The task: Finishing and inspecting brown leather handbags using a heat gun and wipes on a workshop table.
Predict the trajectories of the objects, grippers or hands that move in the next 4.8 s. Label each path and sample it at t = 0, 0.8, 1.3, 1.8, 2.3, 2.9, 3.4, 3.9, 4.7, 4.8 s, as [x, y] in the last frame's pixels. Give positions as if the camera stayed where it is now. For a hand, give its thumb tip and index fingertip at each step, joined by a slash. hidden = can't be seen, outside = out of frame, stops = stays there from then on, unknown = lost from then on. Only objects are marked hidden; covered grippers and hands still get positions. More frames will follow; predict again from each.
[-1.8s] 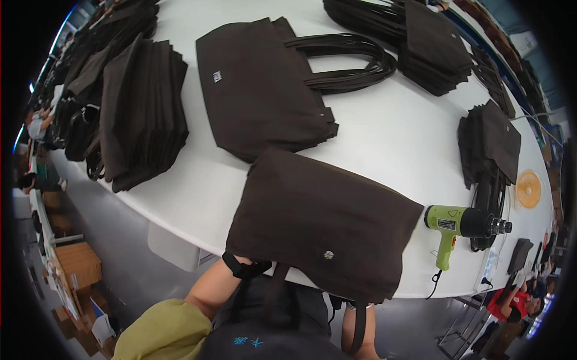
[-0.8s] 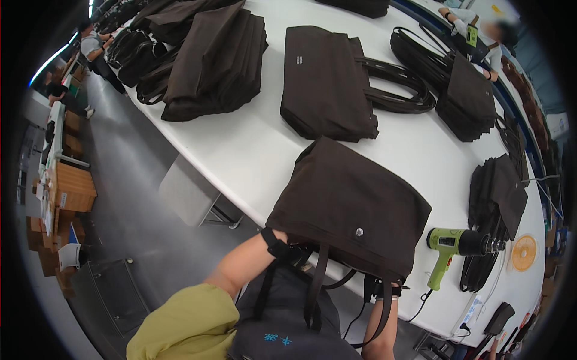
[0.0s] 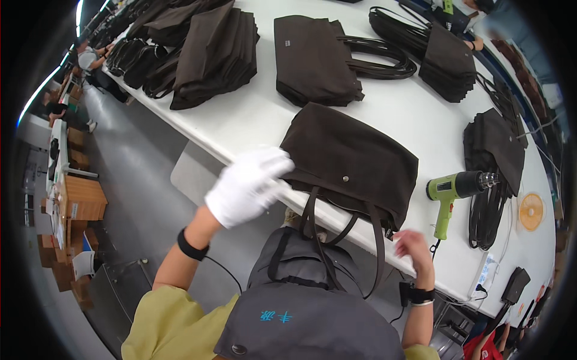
dark brown tote bag: [349, 165] [349, 165] [346, 169] [344, 184] [345, 193] [346, 190] [347, 191] [357, 191] [350, 193] [350, 193]
white glove: [246, 186] [339, 171] [227, 132] stops
left hand: [287, 184]/[288, 165] [278, 173]/[277, 121] [278, 133]/[288, 107] [336, 147]/[344, 145] [317, 147]/[328, 145] [352, 171]/[373, 165] [339, 162]/[355, 157] [330, 170]/[342, 160] [314, 162]/[325, 155] [312, 162]/[322, 156]
right hand: [395, 231]/[389, 232] [334, 173]/[331, 176] [400, 163]/[416, 143] [404, 188]/[402, 179] [402, 206]/[398, 188] [394, 198]/[395, 181] [393, 198]/[391, 182] [401, 211]/[395, 192] [357, 186]/[346, 166] [360, 185]/[349, 167]

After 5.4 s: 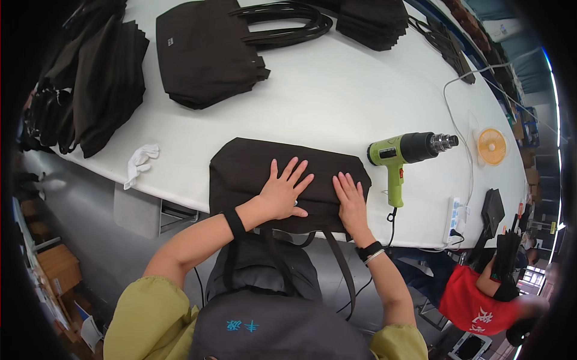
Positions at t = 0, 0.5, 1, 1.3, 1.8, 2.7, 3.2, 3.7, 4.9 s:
green and black heat gun: [399, 152] [399, 152] [421, 142] [432, 141] stops
left hand: [304, 210]/[310, 174] [348, 185]/[354, 162] [320, 190]/[324, 163] [343, 209]/[354, 179] [343, 198]/[352, 184] [242, 166]/[236, 138] [259, 148]/[246, 144] [247, 149]/[244, 147] [235, 151]/[235, 148]
right hand: [344, 197]/[336, 178] [374, 205]/[382, 186] [411, 170]/[421, 163] [418, 167]/[427, 161] [362, 185]/[365, 173] [327, 190]/[328, 166] [326, 194]/[328, 171] [346, 160]/[353, 144] [355, 158]/[355, 156]

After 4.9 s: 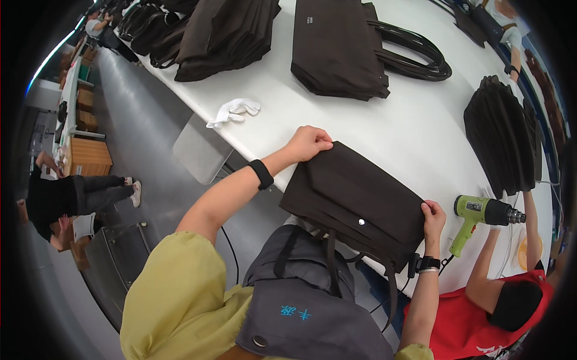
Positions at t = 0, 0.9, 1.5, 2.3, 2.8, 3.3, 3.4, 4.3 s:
dark brown tote bag: [355, 202] [361, 203] [355, 198] [362, 198] [361, 199] [349, 187] stops
left hand: [329, 145]/[329, 142] [335, 175]/[348, 171] [336, 147]/[325, 141] [338, 141]/[330, 137] [337, 139]/[335, 128] [398, 215]/[414, 199] [397, 216]/[414, 200] [398, 217]/[413, 195]
right hand: [422, 204]/[423, 202] [406, 227]/[409, 214] [418, 204]/[420, 206] [424, 202]/[423, 206] [421, 200]/[419, 204] [421, 197]/[418, 204] [422, 196]/[418, 205] [403, 197]/[418, 181]

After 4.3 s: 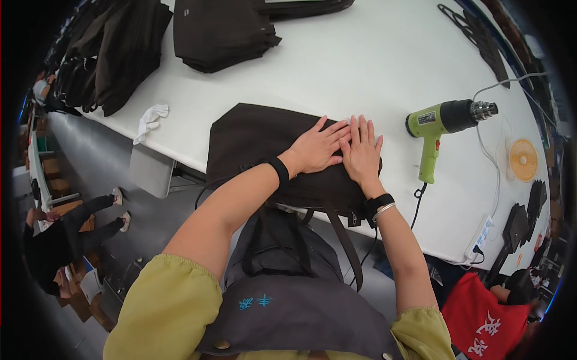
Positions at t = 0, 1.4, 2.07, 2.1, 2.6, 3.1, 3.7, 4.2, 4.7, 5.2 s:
dark brown tote bag: [279, 148] [277, 145] [280, 146] [279, 147] [297, 160] [294, 161] [287, 155] [287, 157] [292, 155] [297, 165]
left hand: [344, 161]/[353, 133] [348, 128]/[351, 100] [345, 127]/[351, 103] [345, 127]/[352, 103] [315, 118]/[318, 89] [318, 115]/[316, 87] [281, 100]/[278, 75] [263, 109]/[255, 108] [268, 107]/[259, 100] [257, 124]/[256, 107]
right hand: [343, 139]/[355, 117] [353, 124]/[364, 111] [348, 125]/[357, 105] [347, 126]/[356, 105] [352, 124]/[356, 106] [331, 118]/[338, 102] [330, 116]/[335, 100] [331, 117]/[334, 104] [336, 118]/[343, 103] [357, 147]/[369, 137]

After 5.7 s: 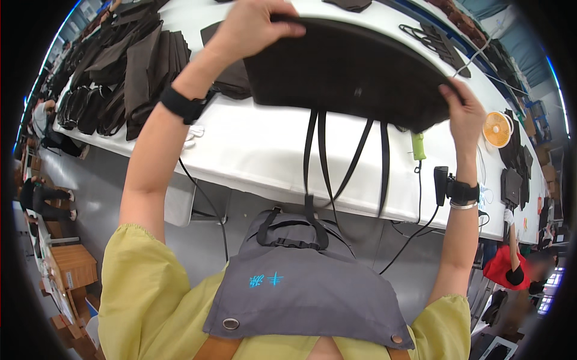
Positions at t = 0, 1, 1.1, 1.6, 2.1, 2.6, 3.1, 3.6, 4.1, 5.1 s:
dark brown tote bag: [347, 72] [315, 150] [315, 150] [321, 151] [321, 151] [340, 152] [333, 150] [322, 150] [313, 148] [300, 148]
left hand: [296, 33]/[292, 22] [321, 175]/[329, 158] [322, 179]/[329, 161] [320, 179]/[329, 160] [308, 178]/[318, 161] [356, 193]/[371, 175] [351, 198]/[363, 181] [338, 176]/[344, 160] [338, 176]/[336, 154] [267, 167]/[263, 164]
right hand: [443, 92]/[446, 82] [346, 160]/[356, 146] [340, 159]/[350, 145] [330, 167]/[340, 152] [370, 173]/[376, 164] [373, 185]/[379, 174] [373, 182]/[375, 174] [365, 176]/[369, 160] [341, 168]/[343, 151] [310, 172]/[308, 149]

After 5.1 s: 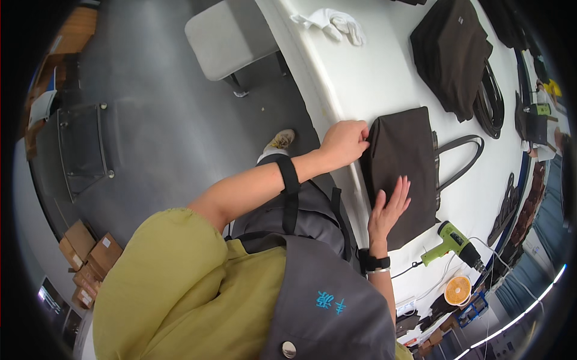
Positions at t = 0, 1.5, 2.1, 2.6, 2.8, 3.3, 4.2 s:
left hand: [363, 144]/[363, 136] [371, 120]/[370, 119] [375, 122]/[378, 114] [377, 119]/[380, 121] [375, 117]/[376, 119] [386, 147]/[400, 138] [385, 183]/[405, 155]
right hand: [381, 191]/[403, 178] [376, 172]/[383, 148] [379, 173]/[390, 148] [381, 172]/[387, 148] [378, 171]/[382, 147] [374, 171]/[379, 148] [364, 172]/[387, 160]

